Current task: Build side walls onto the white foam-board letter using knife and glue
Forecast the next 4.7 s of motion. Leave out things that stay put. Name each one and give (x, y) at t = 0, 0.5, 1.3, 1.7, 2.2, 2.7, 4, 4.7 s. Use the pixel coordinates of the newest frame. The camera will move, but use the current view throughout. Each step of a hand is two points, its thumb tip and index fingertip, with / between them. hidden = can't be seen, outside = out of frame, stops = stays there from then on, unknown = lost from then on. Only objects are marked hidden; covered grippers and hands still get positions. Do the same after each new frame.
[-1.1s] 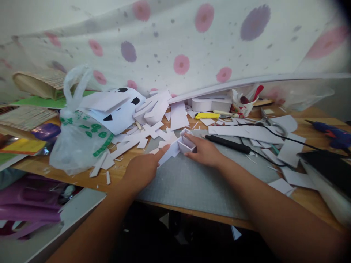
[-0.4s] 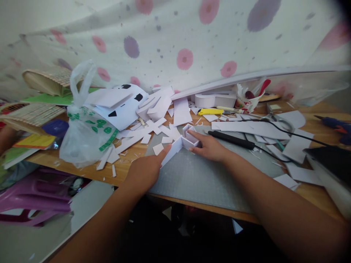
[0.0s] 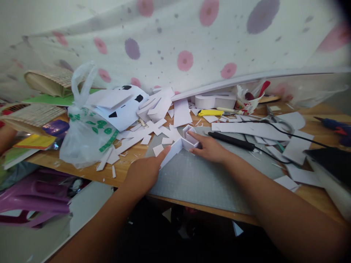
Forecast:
black utility knife: (233, 141) (233, 141) (233, 141) (233, 141) (233, 141) (233, 141) (233, 143) (246, 137)
right hand: (190, 150)/(188, 131) (190, 150)/(187, 131) (191, 151)/(187, 131) (191, 152)/(186, 131) (187, 153)/(182, 135) (186, 150)/(181, 136) (234, 146)/(222, 132) (230, 143)/(230, 137)

